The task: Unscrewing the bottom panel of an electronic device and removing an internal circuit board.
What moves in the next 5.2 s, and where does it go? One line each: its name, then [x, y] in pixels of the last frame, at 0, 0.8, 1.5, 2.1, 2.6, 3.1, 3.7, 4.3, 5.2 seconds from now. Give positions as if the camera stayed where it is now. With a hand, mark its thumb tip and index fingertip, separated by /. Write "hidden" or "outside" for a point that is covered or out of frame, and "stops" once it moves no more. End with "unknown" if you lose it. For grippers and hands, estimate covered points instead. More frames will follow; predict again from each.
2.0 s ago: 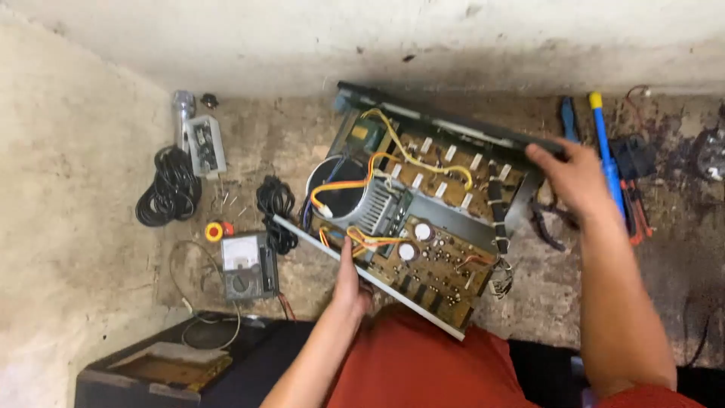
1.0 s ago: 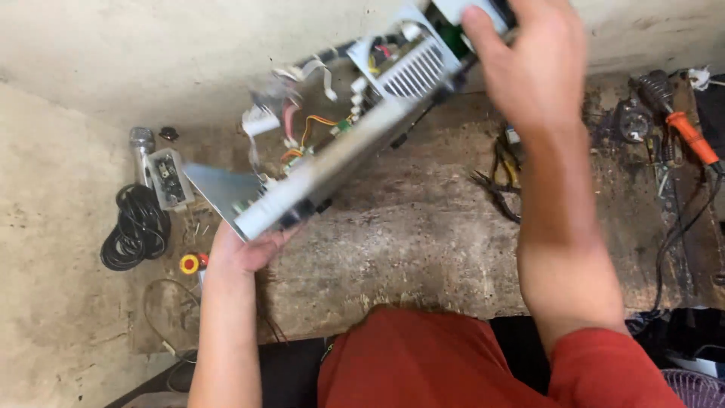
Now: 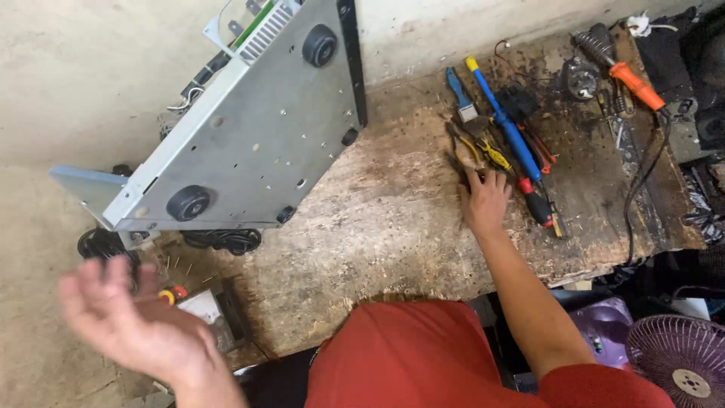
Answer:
open gray metal amplifier chassis: [249, 136] [253, 130] [255, 126] [261, 120] [256, 122] [274, 154] [273, 153] [267, 149] [276, 158]
yellow and black screwdriver: [489, 151] [485, 140] [341, 163] [336, 173] [334, 168] [343, 183] [345, 177] [354, 170] [343, 180]
right hand: [459, 186]/[470, 168] [491, 150]/[496, 150] [341, 176]/[341, 146] [335, 183]/[334, 153] [333, 181]/[325, 155] [345, 189]/[340, 168] [347, 187]/[340, 163] [359, 166]/[348, 153] [356, 192]/[350, 175]

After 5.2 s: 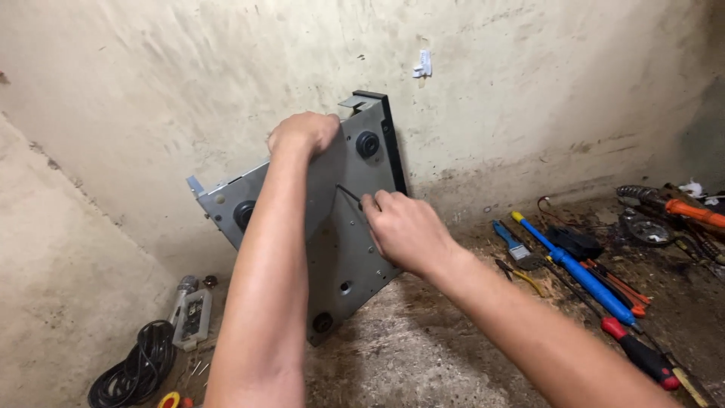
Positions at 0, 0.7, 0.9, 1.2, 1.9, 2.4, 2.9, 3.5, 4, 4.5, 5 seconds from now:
open gray metal amplifier chassis: [319, 218] [322, 212] [322, 214] [322, 215] [314, 221] [314, 221] [314, 221] [314, 221] [314, 221] [327, 221] [333, 210]
yellow and black screwdriver: [361, 203] [363, 196] [349, 196] [359, 203] [345, 197] [355, 205] [365, 221] [418, 300] [422, 289] [411, 192] [420, 177]
left hand: [333, 121]/[317, 136] [330, 120]/[319, 136] [322, 119]/[319, 136] [325, 118]/[320, 139] [353, 185]/[363, 192] [341, 181]/[353, 183] [351, 179]/[359, 178] [199, 374]/[198, 378] [202, 359]/[202, 361] [351, 119]/[328, 123] [354, 116]/[325, 148]
right hand: [373, 221]/[370, 206] [366, 197]/[373, 204] [368, 208]/[367, 203] [367, 206]/[379, 218] [370, 212]/[370, 201] [371, 216]/[373, 205] [375, 231]/[371, 210] [414, 303]/[419, 289] [426, 291]/[432, 286] [418, 202]/[418, 187] [429, 182]/[425, 175]

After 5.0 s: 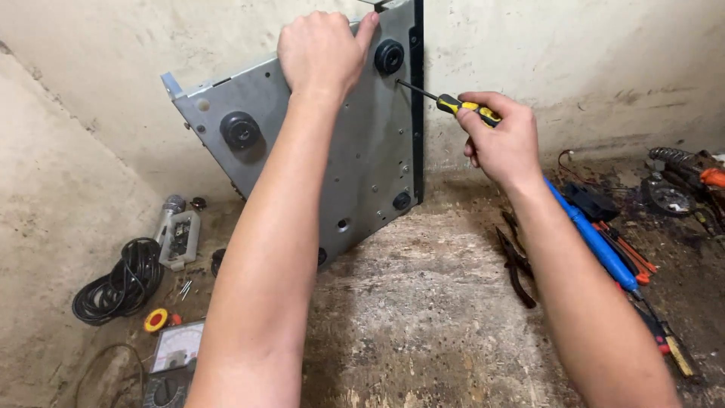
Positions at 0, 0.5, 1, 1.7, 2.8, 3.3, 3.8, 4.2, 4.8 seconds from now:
open gray metal amplifier chassis: [338, 136] [341, 140] [337, 138] [343, 138] [346, 140] [347, 138] [319, 146] stops
yellow and black screwdriver: [450, 104] [442, 109] [436, 97] [444, 109] [438, 106] [414, 92] [411, 93] [423, 186] [438, 296]
left hand: [376, 14]/[336, 56] [377, 11]/[337, 54] [374, 12]/[335, 57] [375, 15]/[338, 56] [377, 14]/[340, 59] [378, 16]/[341, 58] [393, 89]/[409, 93] [401, 79]/[405, 78] [202, 298]/[208, 296]
right hand: [460, 111]/[456, 102] [440, 115]/[461, 117] [448, 104]/[452, 96] [454, 88]/[444, 113] [446, 105]/[443, 113] [450, 102]/[442, 94] [430, 97]/[439, 88] [416, 95]/[421, 98] [434, 275]/[437, 276]

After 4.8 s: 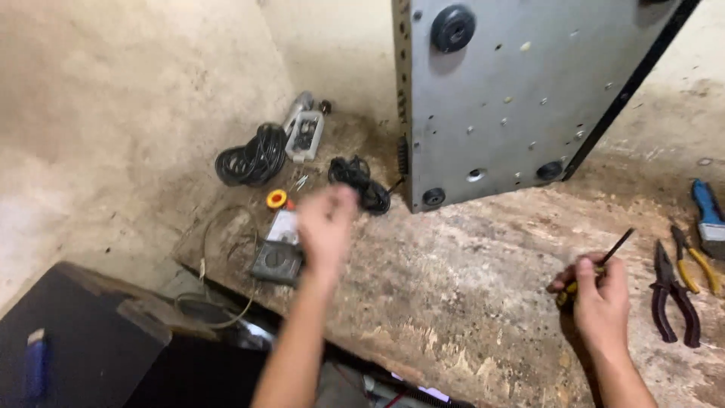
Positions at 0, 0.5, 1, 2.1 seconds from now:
open gray metal amplifier chassis: [515, 79] [515, 79] [526, 67] [519, 67]
yellow and black screwdriver: [578, 283] [582, 254] [603, 163] [599, 149]
left hand: [349, 192]/[351, 192] [311, 178]/[314, 184] outside outside
right hand: [584, 261]/[585, 263] [576, 262]/[595, 254] [600, 180]/[611, 155] [595, 167]/[610, 144]

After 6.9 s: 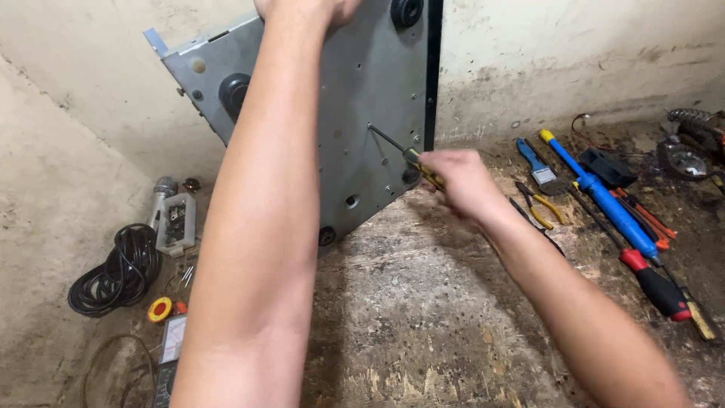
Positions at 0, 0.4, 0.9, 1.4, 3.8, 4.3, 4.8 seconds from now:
open gray metal amplifier chassis: [331, 108] [331, 106] [339, 114] [349, 125] hidden hidden [334, 98]
yellow and black screwdriver: [415, 159] [418, 152] [415, 152] [396, 143] [466, 130] [458, 134] [458, 131]
left hand: outside/[304, 11] [317, 21]/[294, 21] unknown
right hand: [420, 167]/[412, 164] [442, 137]/[426, 153] [415, 172]/[421, 162] [417, 161]/[410, 140] [470, 147]/[469, 127] [464, 148]/[464, 129] [459, 118]/[445, 136]

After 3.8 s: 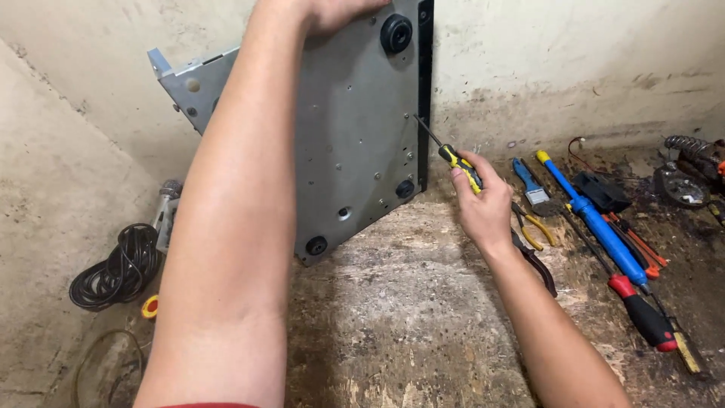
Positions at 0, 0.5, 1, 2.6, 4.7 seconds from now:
open gray metal amplifier chassis: hidden hidden [325, 120] [323, 134] [329, 122]
yellow and black screwdriver: [452, 156] [446, 158] [446, 155] [458, 150] [425, 121]
right hand: [455, 173]/[455, 153] [452, 173]/[452, 154] [447, 144]/[434, 160] [479, 129]/[459, 143] [436, 127]/[440, 126]

